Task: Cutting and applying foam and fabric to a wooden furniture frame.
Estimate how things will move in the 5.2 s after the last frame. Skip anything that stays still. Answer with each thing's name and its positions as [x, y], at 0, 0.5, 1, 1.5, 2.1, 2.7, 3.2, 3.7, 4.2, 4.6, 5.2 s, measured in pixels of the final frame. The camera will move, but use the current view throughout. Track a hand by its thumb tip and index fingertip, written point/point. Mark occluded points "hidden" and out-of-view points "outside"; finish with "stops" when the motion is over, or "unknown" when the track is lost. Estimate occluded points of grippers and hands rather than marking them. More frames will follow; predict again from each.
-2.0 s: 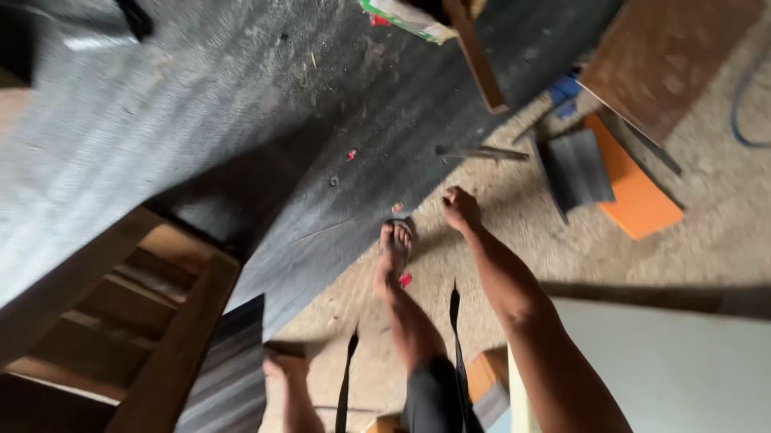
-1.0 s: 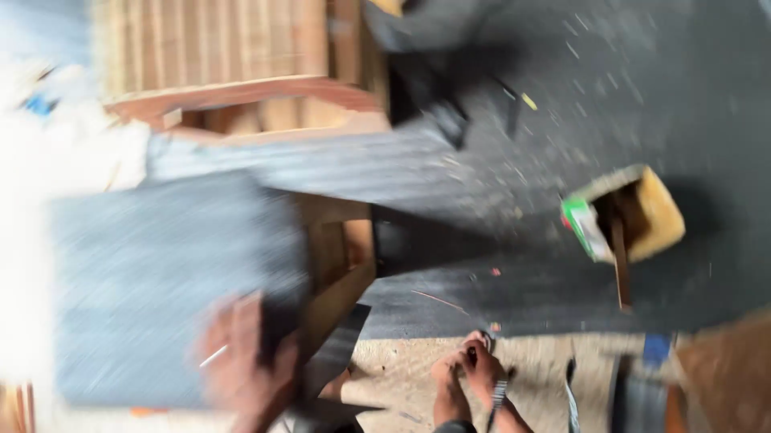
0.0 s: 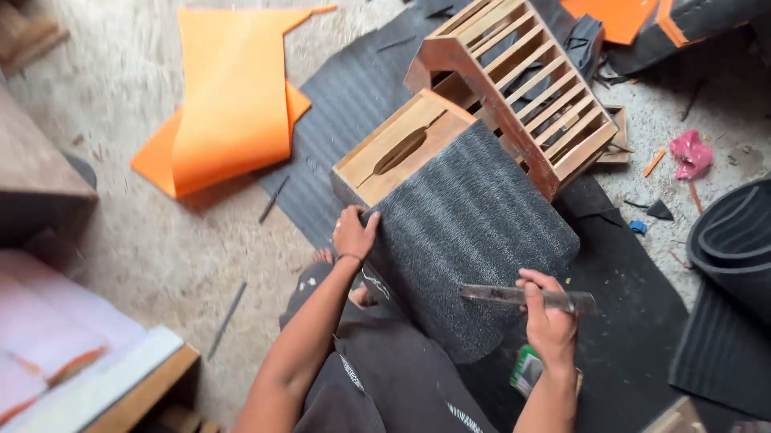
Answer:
long metal blade: [526, 297] [389, 181] [339, 177] [350, 202] [360, 204] [373, 221] [381, 232] [373, 233] [391, 250] [399, 268] [428, 290]
wide dark grey foam offcut: [371, 271] [357, 256] [358, 255] [362, 255] [362, 251] [357, 254] [367, 262] [359, 261] [371, 266] [384, 278] [397, 285]
left hand: [376, 217]/[361, 212] [374, 221]/[372, 222] [372, 220]/[375, 224] [373, 224]/[375, 225] [364, 222]/[365, 223] [366, 235]/[361, 231] [382, 251]/[372, 237] [387, 249]/[377, 255] [388, 250]/[371, 254] [383, 258]/[370, 255] [374, 257]/[371, 257]
right hand: [533, 287]/[527, 275] [400, 174]/[395, 170] [337, 178]/[338, 176] [349, 203]/[353, 199] [362, 200]/[364, 196] [372, 222]/[372, 217] [383, 227]/[383, 219] [383, 234]/[381, 229] [396, 252]/[395, 247] [406, 263]/[403, 257] [428, 285]/[426, 280]

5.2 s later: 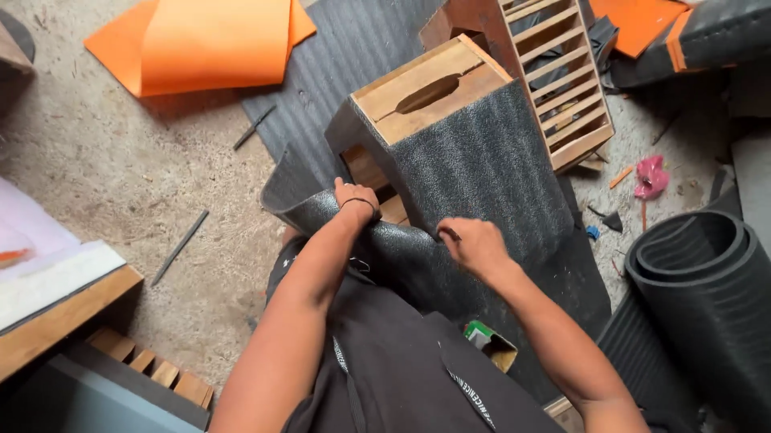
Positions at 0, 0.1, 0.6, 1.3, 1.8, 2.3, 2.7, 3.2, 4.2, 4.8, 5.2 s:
long metal blade: [445, 235] [448, 235] [449, 236] [452, 256] [466, 265] [478, 280] [488, 289] [490, 327] [553, 343] [558, 322] [558, 300]
wide dark grey foam offcut: [371, 238] [374, 233] [379, 243] [380, 258] [375, 268] [371, 277] [368, 274] [349, 265] [180, 13] [340, 1] [340, 1]
left hand: [372, 199]/[367, 199] [381, 198]/[377, 196] [419, 257]/[405, 234] [416, 254]/[400, 244] [410, 260]/[389, 257] [406, 263]/[384, 258] [403, 265]/[382, 257] [386, 249]/[360, 242] [310, 60]/[289, 50] [420, 71]/[421, 56] [508, 86]/[517, 65]
right hand: [444, 230]/[442, 224] [443, 236]/[442, 229] [449, 232]/[448, 226] [455, 255]/[454, 248] [468, 266]/[465, 263] [479, 280]/[478, 276] [490, 289]/[488, 284] [492, 322]/[490, 318] [554, 340]/[554, 336] [570, 325]/[569, 321] [559, 291]/[558, 287]

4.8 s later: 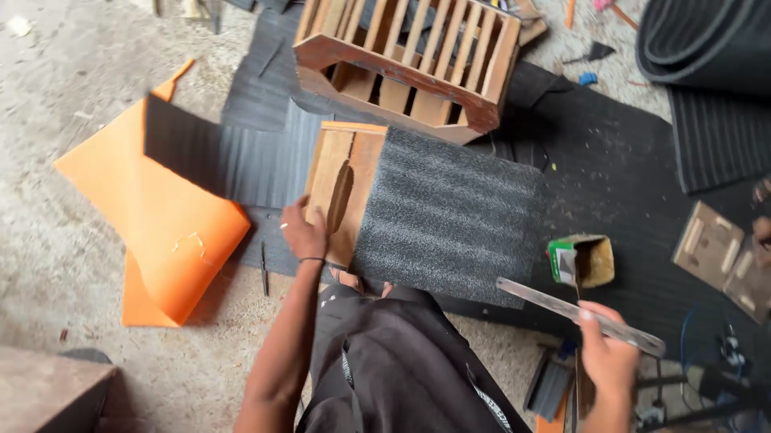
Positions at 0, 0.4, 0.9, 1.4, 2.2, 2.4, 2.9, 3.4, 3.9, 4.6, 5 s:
long metal blade: [579, 316] [559, 313] [553, 341] [534, 303] [684, 336] [734, 335] [707, 223] [685, 133] [534, 311] [519, 361] [528, 352]
narrow dark grey foam strip: hidden hidden hidden hidden hidden hidden hidden hidden hidden [514, 292] [500, 284]
left hand: [317, 210]/[307, 199] [385, 156]/[378, 135] [410, 137]/[405, 136] [391, 159]/[381, 136] [434, 188]/[418, 167] [490, 217]/[471, 199] [516, 216]/[495, 199] [513, 251]/[494, 260] [495, 308]/[491, 308] [500, 315]/[493, 306] [489, 308]/[484, 298]
right hand: [590, 315]/[588, 306] [555, 306]/[553, 297] [546, 335]/[547, 324] [513, 286]/[510, 279] [654, 310]/[646, 304] [706, 321]/[696, 316] [680, 228]/[671, 224] [640, 158]/[623, 163] [537, 332]/[533, 333] [530, 361]/[524, 359] [531, 353]/[526, 348]

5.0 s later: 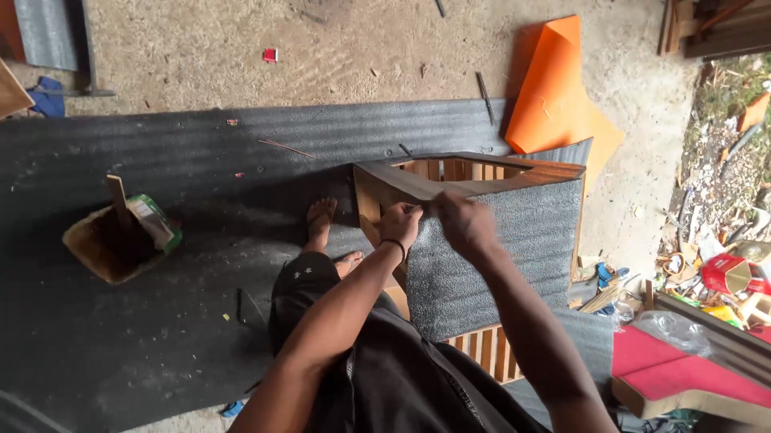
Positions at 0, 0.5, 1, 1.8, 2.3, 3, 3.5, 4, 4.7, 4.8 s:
long metal blade: [436, 206] [432, 215] [437, 262] [442, 311] [500, 364] [450, 347] [462, 391] [480, 393] [584, 405] [604, 400]
narrow dark grey foam strip: [414, 241] [413, 255] [406, 274] [397, 298] [410, 319] [417, 361] [407, 348] [321, 369] outside outside
left hand: [420, 212]/[417, 216] [417, 218]/[414, 222] [401, 230]/[398, 234] [363, 247]/[362, 256] [347, 243]/[345, 243] [422, 303]/[409, 313] [406, 302]/[395, 300] [327, 292]/[319, 296] [393, 286]/[387, 267] [461, 322]/[469, 301]
right hand: [436, 208]/[437, 209] [438, 212]/[442, 217] [439, 258]/[441, 260] [453, 318]/[451, 316] [483, 348]/[479, 345] [455, 349]/[450, 345] [455, 380]/[450, 373] [467, 390]/[467, 387] [572, 386]/[567, 380] [599, 381]/[589, 374]

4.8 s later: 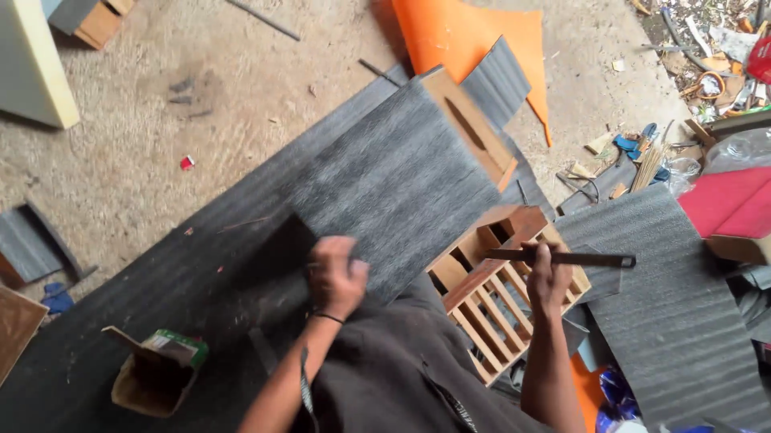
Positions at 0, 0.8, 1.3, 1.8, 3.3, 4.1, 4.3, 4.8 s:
long metal blade: [559, 257] [522, 224] [483, 216] [496, 208] [455, 223] [413, 261] [415, 262] [402, 275]
left hand: [360, 266]/[350, 242] [473, 237]/[489, 214] [480, 227]/[501, 210] [477, 230]/[497, 211] [453, 247]/[470, 224] [448, 246]/[468, 226] [447, 243]/[467, 226] [441, 243]/[460, 227]
right hand: [540, 242]/[532, 241] [520, 244]/[512, 233] [476, 225]/[485, 217] [480, 230]/[486, 221] [442, 243]/[452, 237] [403, 276]/[408, 266] [406, 277]/[411, 267] [392, 288]/[399, 277]

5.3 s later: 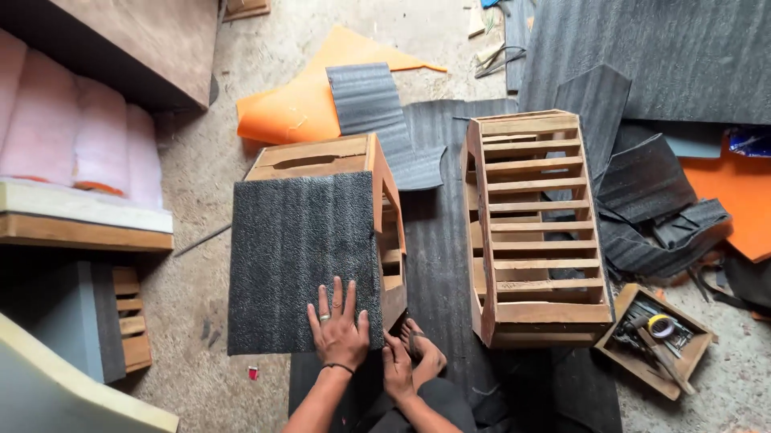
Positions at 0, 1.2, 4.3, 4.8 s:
long metal blade: [385, 331] [382, 374] [273, 180] [242, 133]
left hand: [363, 309]/[350, 278] [393, 353]/[363, 298] [339, 246]/[334, 254] [358, 233]/[355, 249]
right hand: [391, 341]/[391, 323] [385, 393]/[384, 373] [284, 196]/[278, 201] [249, 149]/[254, 161]

